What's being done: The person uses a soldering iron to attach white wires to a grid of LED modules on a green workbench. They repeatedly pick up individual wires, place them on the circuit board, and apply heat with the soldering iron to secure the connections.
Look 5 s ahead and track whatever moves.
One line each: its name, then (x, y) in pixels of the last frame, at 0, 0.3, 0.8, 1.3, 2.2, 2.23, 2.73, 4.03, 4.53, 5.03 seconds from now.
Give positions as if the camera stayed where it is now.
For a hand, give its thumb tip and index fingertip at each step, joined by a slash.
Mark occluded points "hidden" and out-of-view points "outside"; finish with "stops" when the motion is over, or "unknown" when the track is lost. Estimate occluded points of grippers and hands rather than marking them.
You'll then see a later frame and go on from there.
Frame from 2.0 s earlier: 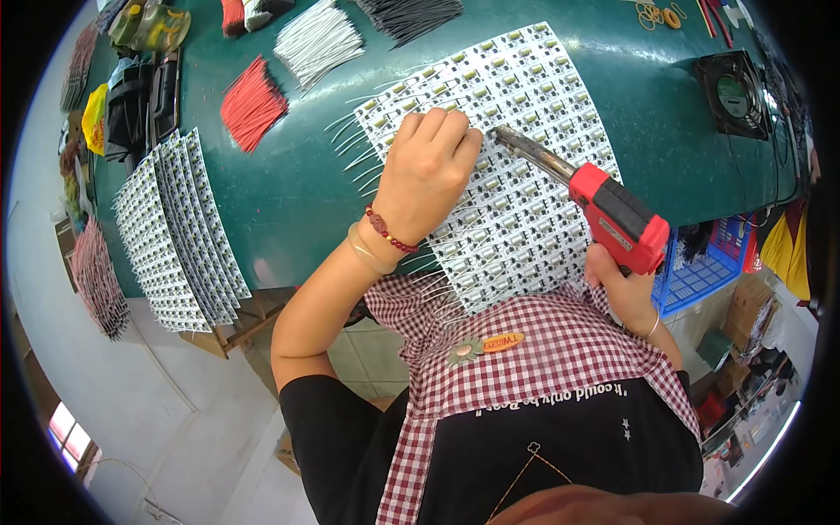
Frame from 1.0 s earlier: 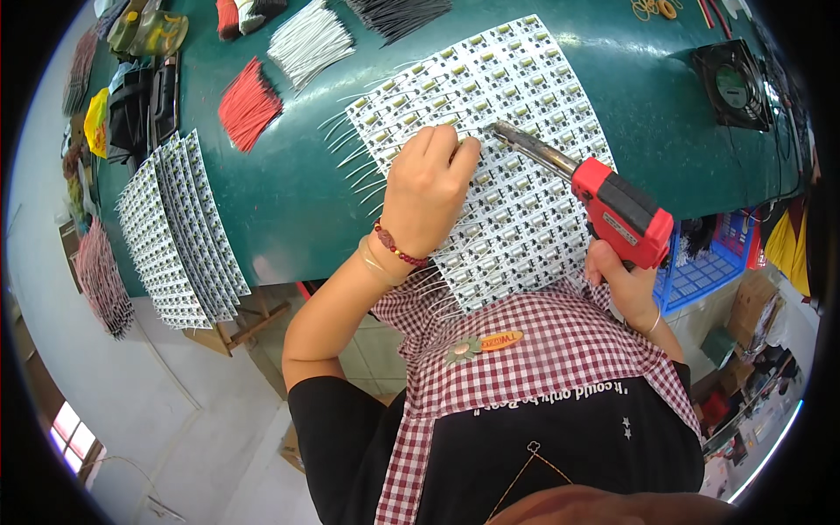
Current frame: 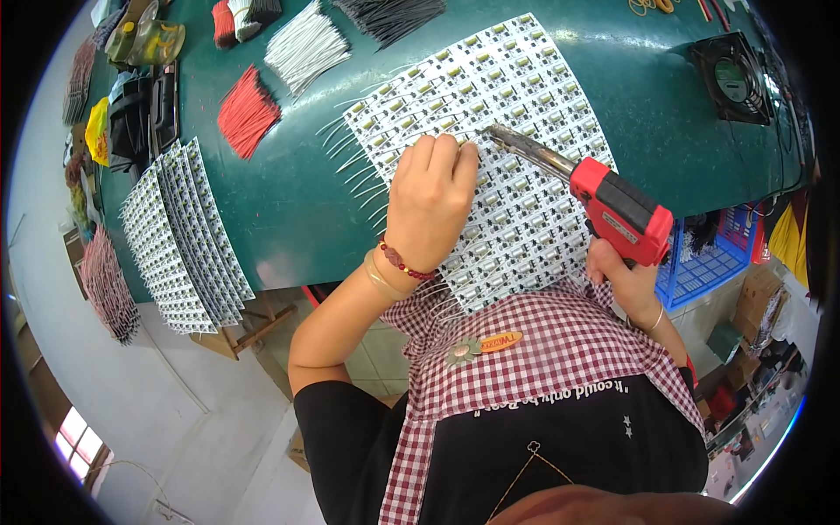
red and black soldering gun: (600, 193) (596, 193) (596, 194) (593, 194) (612, 199) (607, 201) (592, 208) (600, 210) (601, 214) (608, 211)
left hand: (454, 172)/(471, 147) (452, 171)/(470, 146) (459, 163)/(471, 143) (459, 165)/(471, 145) (454, 175)/(470, 156) (456, 174)/(471, 156) (452, 166)/(471, 150) (461, 173)/(476, 160) stops
right hand: (587, 248)/(587, 234) (584, 249)/(584, 226) (583, 248)/(585, 225) (583, 247)/(584, 226) (597, 250)/(598, 235) (595, 251)/(596, 238) (582, 258)/(584, 250) (588, 264)/(587, 258) (585, 272)/(582, 252) (589, 267)/(589, 253)

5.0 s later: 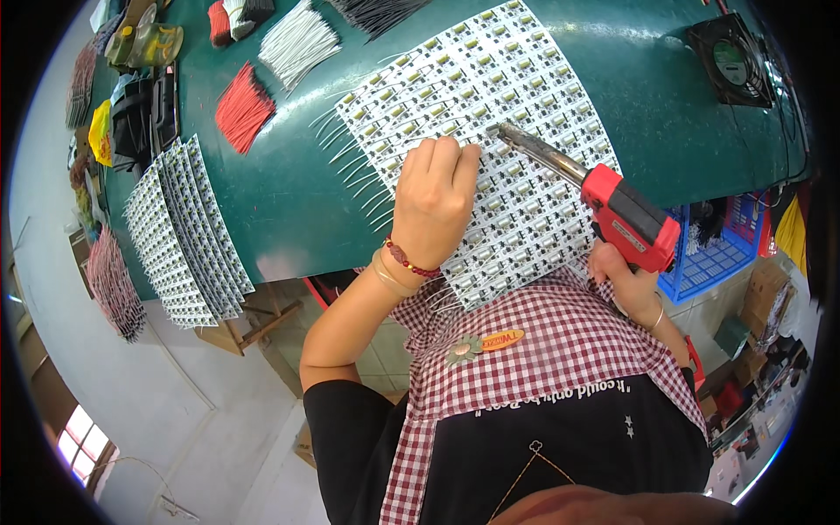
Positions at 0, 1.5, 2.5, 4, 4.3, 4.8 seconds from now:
red and black soldering gun: (609, 199) (598, 200) (669, 166) (704, 184) (716, 165) (609, 115)
small bunch of short white wires: hidden hidden outside outside (541, 69) (593, 223)
left hand: (461, 169)/(474, 149) (444, 155)/(464, 139) (439, 65)/(450, 55) outside (521, 63)/(526, 70) (563, 202)/(568, 203)
right hand: (591, 257)/(591, 243) (586, 243)/(587, 260) (648, 211)/(640, 179) (680, 218)/(674, 188) (689, 206)/(680, 169) (589, 184)/(587, 171)

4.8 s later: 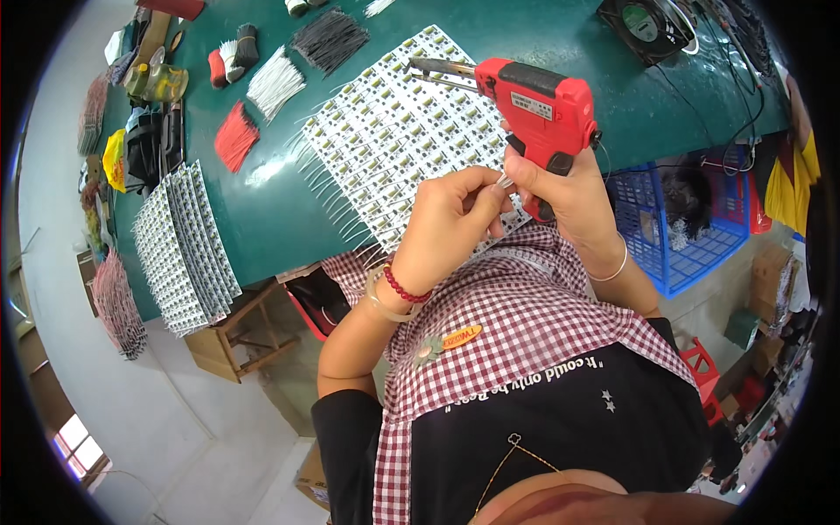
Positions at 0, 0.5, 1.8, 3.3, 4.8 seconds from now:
red and black soldering gun: (517, 94) (513, 128) (514, 162) (545, 189) (557, 199)
small bunch of short white wires: (501, 182) (498, 197) (473, 219) (404, 152) (393, 151)
left hand: (498, 188)/(507, 191) (492, 202)/(497, 199) (475, 224)/(477, 217) (399, 174)/(414, 156) (397, 180)/(407, 157)
right hand: (508, 159)/(512, 152) (505, 196)/(514, 175) (500, 229)/(502, 209) (537, 235)/(538, 236) (542, 236)/(545, 253)

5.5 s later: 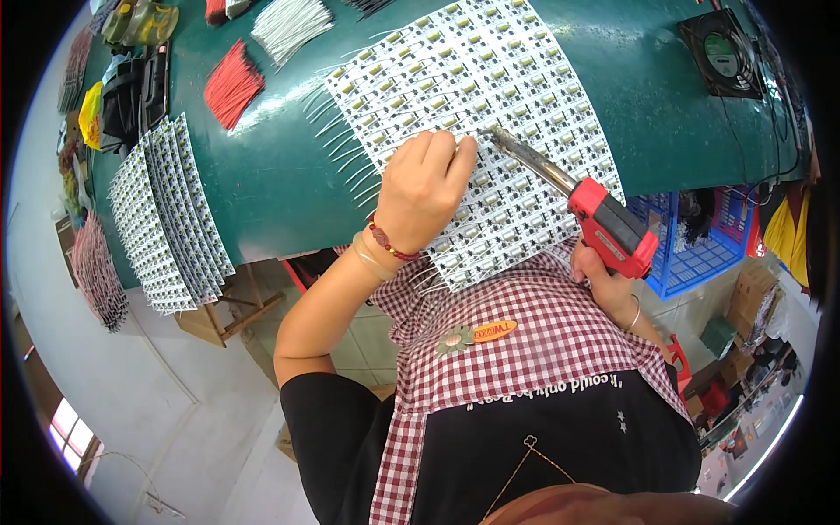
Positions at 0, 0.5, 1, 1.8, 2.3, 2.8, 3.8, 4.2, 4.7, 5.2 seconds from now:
red and black soldering gun: (596, 211) (591, 211) (590, 212) (616, 207) (606, 211) (594, 217) (592, 223) (599, 223) (598, 225) (593, 231)
left hand: (455, 161)/(470, 141) (460, 160)/(470, 142) (463, 160)/(472, 141) (460, 159)/(469, 143) (437, 169)/(456, 147) (446, 165)/(468, 149) (449, 165)/(470, 148) (448, 164)/(468, 146) (456, 174)/(471, 160) unknown
right hand: (579, 247)/(579, 263) (575, 250)/(576, 262) (576, 248)/(576, 260) (592, 247)/(586, 212) (587, 250)/(581, 220) (572, 260)/(571, 257) (573, 260)/(572, 264) (580, 258)/(577, 274) (572, 268)/(570, 267) (568, 269)/(567, 253)

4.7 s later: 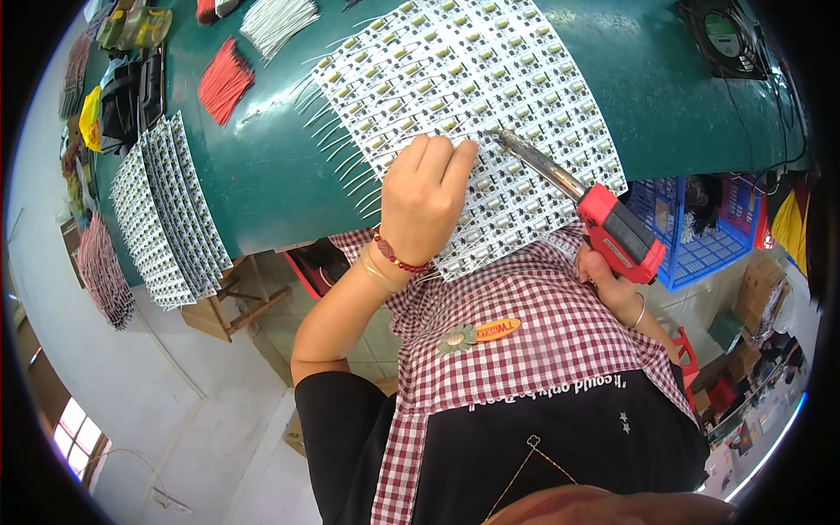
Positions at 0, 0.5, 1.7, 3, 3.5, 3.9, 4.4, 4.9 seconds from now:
red and black soldering gun: (605, 217) (600, 223) (600, 218) (604, 226) (606, 233) stops

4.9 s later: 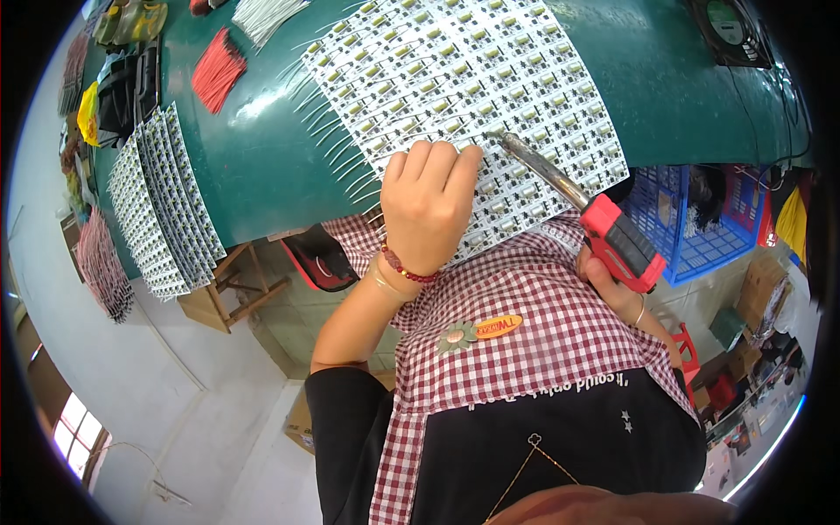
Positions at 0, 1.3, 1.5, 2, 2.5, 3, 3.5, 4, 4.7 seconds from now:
left hand: (462, 164)/(473, 152) (452, 173)/(469, 158) (457, 166)/(473, 152) (455, 164)/(477, 150) (455, 162)/(474, 150) (455, 163)/(474, 151) (457, 161)/(472, 151) (456, 175)/(473, 160) (468, 185)/(477, 160)

